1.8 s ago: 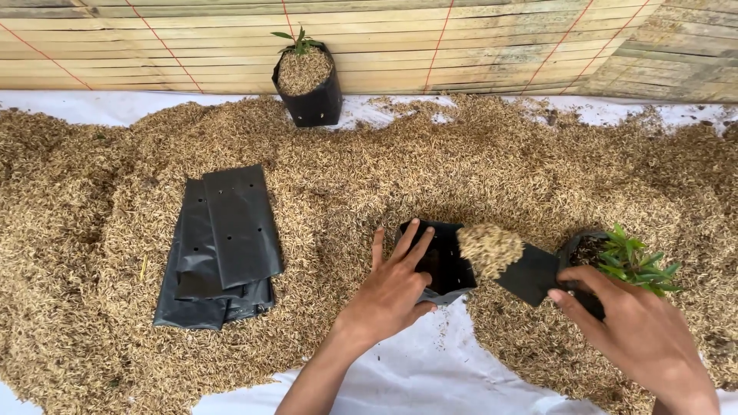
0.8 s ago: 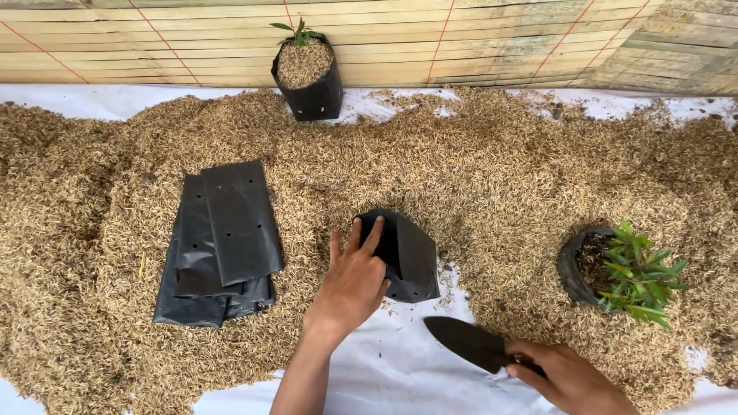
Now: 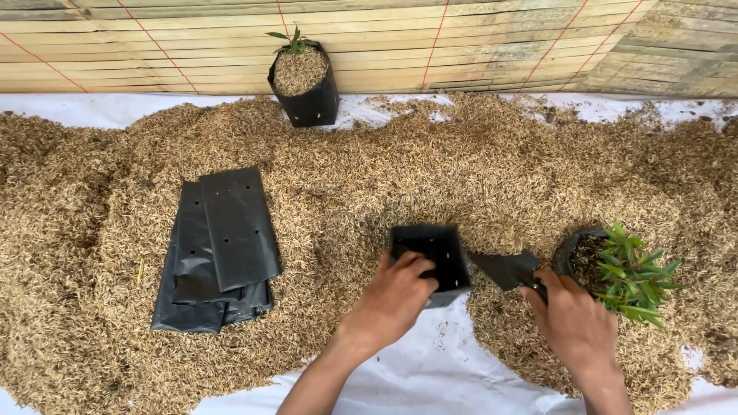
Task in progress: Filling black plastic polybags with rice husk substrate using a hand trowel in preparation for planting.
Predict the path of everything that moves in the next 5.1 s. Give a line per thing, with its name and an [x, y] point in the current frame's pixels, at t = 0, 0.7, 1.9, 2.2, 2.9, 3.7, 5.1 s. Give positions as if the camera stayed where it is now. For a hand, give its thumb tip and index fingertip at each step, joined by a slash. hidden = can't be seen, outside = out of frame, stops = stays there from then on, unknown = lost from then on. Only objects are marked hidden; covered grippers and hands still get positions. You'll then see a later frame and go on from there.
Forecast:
black hand trowel: [513, 271] [544, 256] [550, 254] [475, 258] [475, 275] [472, 269] [472, 285]
open black polybag: [431, 264] [447, 265] [441, 268] [441, 266] [441, 270] [439, 270] [434, 267]
left hand: [414, 296]/[431, 286] [416, 284]/[422, 272] [419, 276]/[413, 274] [420, 266]/[419, 255] [398, 263]/[416, 235] [387, 277]/[418, 254] [390, 268]/[409, 230]
right hand: [531, 292]/[543, 276] [570, 280]/[577, 258] [524, 255]/[517, 246] [466, 262]/[470, 255] [458, 273]/[464, 272] [459, 269]/[470, 263] [454, 295]/[454, 282]

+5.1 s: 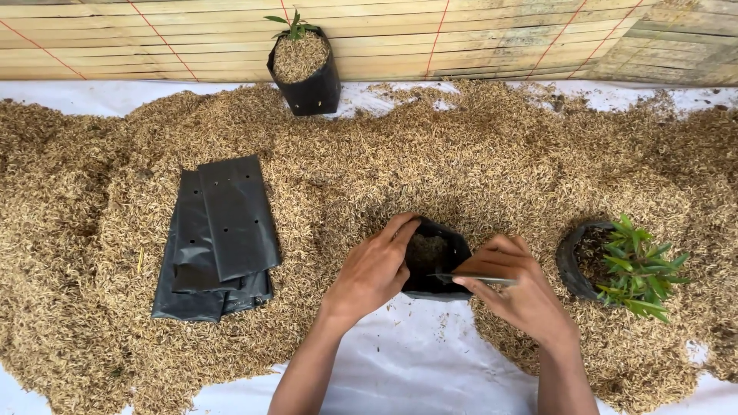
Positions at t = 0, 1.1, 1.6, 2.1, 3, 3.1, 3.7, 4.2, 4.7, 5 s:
black hand trowel: [475, 278] [464, 258] [464, 260] [595, 216] [534, 250] [522, 239] [531, 243] [524, 241] [539, 243] [537, 248]
left hand: [391, 261]/[410, 222] [410, 253]/[409, 230] [411, 251]/[405, 227] [408, 249]/[401, 231] [409, 250]/[405, 231] [410, 252]/[403, 232] [431, 267]/[430, 258] [433, 246]/[419, 223] [418, 252]/[410, 237] [410, 253]/[407, 236]
right hand: [456, 288]/[457, 274] [458, 253]/[453, 254] [456, 259]/[454, 253] [573, 230]/[570, 201] [549, 281]/[559, 266] [534, 269]/[543, 252] [548, 258]/[553, 257] [534, 258]/[542, 253] [563, 263]/[569, 260] [568, 270]/[569, 257]

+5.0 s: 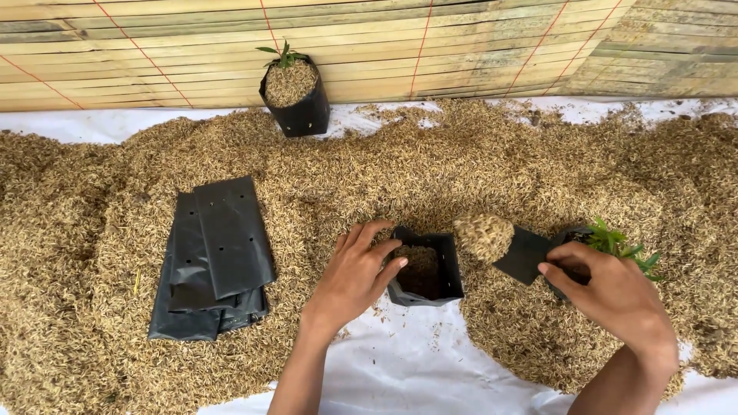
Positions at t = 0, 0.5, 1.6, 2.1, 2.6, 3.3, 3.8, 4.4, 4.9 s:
black hand trowel: [522, 254] [475, 263] [456, 267] [463, 264] [458, 269] [462, 269] [470, 272] [453, 267] [454, 284]
left hand: [401, 261]/[398, 246] [405, 258]/[402, 243] [393, 261]/[402, 236] [390, 271]/[407, 246] [385, 266]/[404, 229] [421, 269]/[411, 269] [420, 310]/[416, 285] [402, 295]/[412, 291] [411, 304]/[418, 286]
right hand: [551, 273]/[552, 261] [510, 266]/[517, 254] [446, 271]/[442, 268] [452, 265]/[452, 270] [448, 273]/[452, 273] [448, 269]/[454, 269] [459, 278]/[461, 274] [443, 265]/[442, 270] [427, 293]/[436, 279]

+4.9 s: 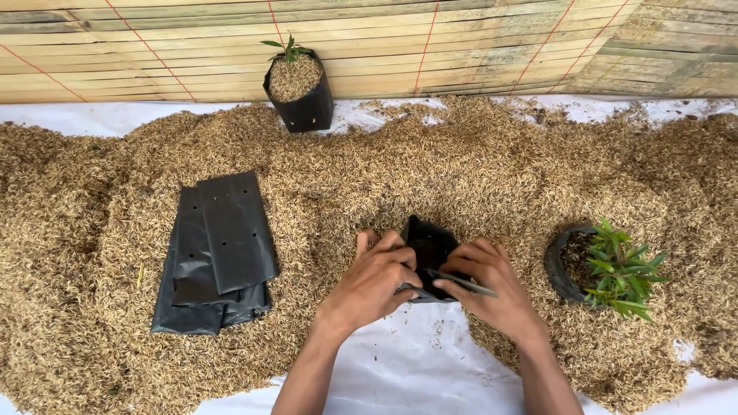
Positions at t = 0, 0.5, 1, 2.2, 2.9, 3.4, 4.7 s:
black hand trowel: [459, 281] [544, 216] [482, 282] [537, 257] [476, 258] [552, 271] [510, 238]
left hand: [416, 301]/[423, 283] [411, 292]/[411, 276] [393, 289]/[403, 281] [400, 264]/[402, 248] [397, 257]/[400, 250] [381, 253]/[390, 240] [398, 261]/[406, 246]
right hand: [432, 290]/[441, 276] [534, 260]/[543, 246] [507, 303]/[501, 305] [557, 282]/[562, 275] [506, 271]/[516, 258] [577, 299]/[592, 306] [523, 258]/[525, 257]

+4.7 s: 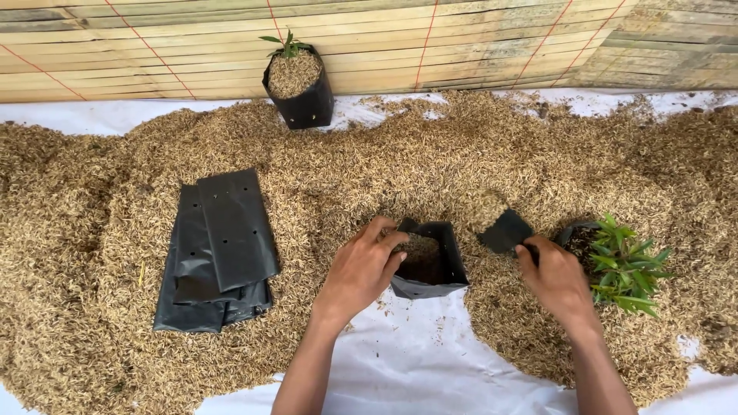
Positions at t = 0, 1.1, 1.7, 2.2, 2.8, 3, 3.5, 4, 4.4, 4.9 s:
black hand trowel: [509, 233] [508, 200] [470, 258] [471, 265] [467, 264] [466, 262] [458, 262] [465, 263] [466, 267] [474, 257]
left hand: [396, 256]/[404, 241] [408, 245]/[403, 235] [402, 243]/[406, 229] [405, 245]/[406, 230] [406, 246]/[407, 228] [407, 248]/[407, 229] [405, 245]/[407, 224] [407, 250]/[413, 235] [405, 290]/[418, 284] [411, 293]/[416, 280]
right hand: [522, 253]/[524, 252] [515, 232]/[523, 222] [451, 258]/[457, 266] [454, 260]/[450, 263] [456, 259]/[452, 262] [454, 258]/[453, 263] [446, 253]/[447, 256] [455, 267]/[454, 264] [450, 270]/[452, 269] [460, 254]/[465, 260]

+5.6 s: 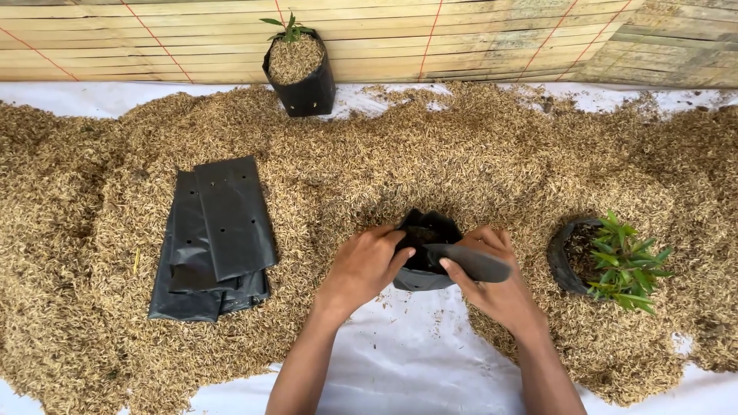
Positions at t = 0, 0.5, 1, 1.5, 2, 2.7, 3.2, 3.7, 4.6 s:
black hand trowel: [461, 261] [468, 258] [477, 249] [463, 256] [465, 255] [479, 250] [468, 250] [477, 251] [466, 261]
left hand: [406, 253]/[403, 240] [407, 248]/[401, 205] [431, 312]/[382, 219] [436, 293]/[394, 228] stops
right hand: [451, 260]/[445, 263] [452, 253]/[450, 257] [461, 244]/[462, 246] [450, 265]/[453, 259] [449, 255]/[449, 254] [465, 246]/[467, 248] [449, 246]/[451, 245] [460, 254]/[463, 252] [454, 260]/[452, 261]

